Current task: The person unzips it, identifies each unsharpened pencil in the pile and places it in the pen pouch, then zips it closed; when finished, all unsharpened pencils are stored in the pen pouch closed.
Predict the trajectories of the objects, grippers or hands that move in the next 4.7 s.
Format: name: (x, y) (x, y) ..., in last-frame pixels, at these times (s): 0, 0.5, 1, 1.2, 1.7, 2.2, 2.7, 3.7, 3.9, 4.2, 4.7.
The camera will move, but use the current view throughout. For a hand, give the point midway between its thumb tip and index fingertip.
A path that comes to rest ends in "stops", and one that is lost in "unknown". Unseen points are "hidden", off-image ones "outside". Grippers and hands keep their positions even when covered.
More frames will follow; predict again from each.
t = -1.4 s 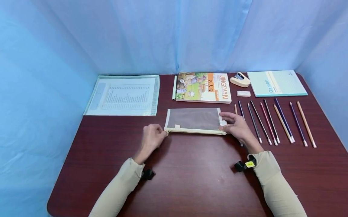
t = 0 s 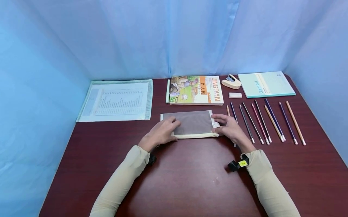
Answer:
mesh zippered pen pouch: (188, 125) (187, 125) (183, 130) (181, 131) (183, 132) (181, 130) stops
dark blue unsharpened pencil: (237, 123) (237, 123) (237, 123) (237, 123) (237, 123) (238, 123) (239, 124) (201, 131) (198, 129) (193, 133) hidden
left hand: (182, 132) (184, 135) (183, 138) (184, 139) (188, 136) (189, 133) stops
right hand: (214, 123) (213, 121) (227, 114) (238, 109) (238, 115) (237, 118) (241, 121) (201, 123) (199, 121) (195, 122) (204, 122)

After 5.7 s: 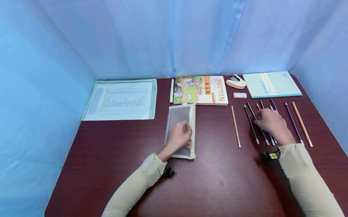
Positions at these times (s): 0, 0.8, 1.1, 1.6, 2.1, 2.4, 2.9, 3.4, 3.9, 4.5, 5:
black striped unsharpened pencil: (258, 124) (262, 120) (253, 118) (230, 123) (202, 130) (197, 131) (192, 131) hidden hidden hidden hidden
right hand: (258, 119) (259, 115) (251, 113) (230, 118) (203, 125) (197, 122) (198, 123) (237, 114) (271, 113) (273, 121) (272, 116)

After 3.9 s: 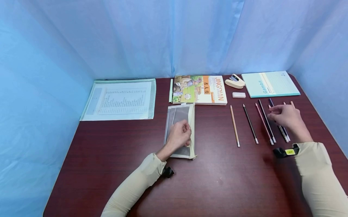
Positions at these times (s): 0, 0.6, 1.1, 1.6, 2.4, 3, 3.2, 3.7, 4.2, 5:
black and silver striped unsharpened pencil: (267, 121) (268, 121) (271, 117) (247, 118) (204, 130) (193, 131) (191, 131) hidden hidden hidden
right hand: (270, 112) (271, 121) (270, 115) (249, 114) (204, 125) (195, 123) (194, 124) (221, 115) (271, 107) (282, 115)

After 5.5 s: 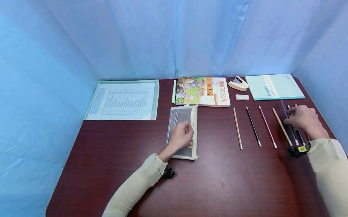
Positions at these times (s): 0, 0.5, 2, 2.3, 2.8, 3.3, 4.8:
dark blue unsharpened pencil: (289, 122) hidden (197, 133) (194, 132) hidden hidden hidden

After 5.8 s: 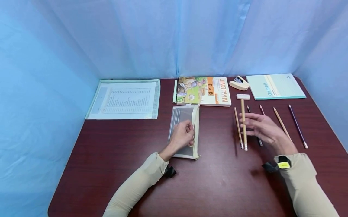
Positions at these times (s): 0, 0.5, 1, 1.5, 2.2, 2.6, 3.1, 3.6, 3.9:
mesh zippered pen pouch: (184, 131) (184, 131) (184, 131) (184, 131) (186, 134) (189, 135) (189, 133) (191, 128) (191, 124)
tan wooden unsharpened pencil: (244, 124) (208, 133) (198, 134) (195, 132) hidden hidden hidden hidden hidden
left hand: (196, 130) (196, 130) (195, 130) (196, 130) (197, 135) (191, 150) (186, 158) (174, 140) (173, 132)
right hand: (244, 119) (208, 126) (200, 122) (201, 120) (202, 109) (209, 115) (216, 117) (222, 124) (222, 126)

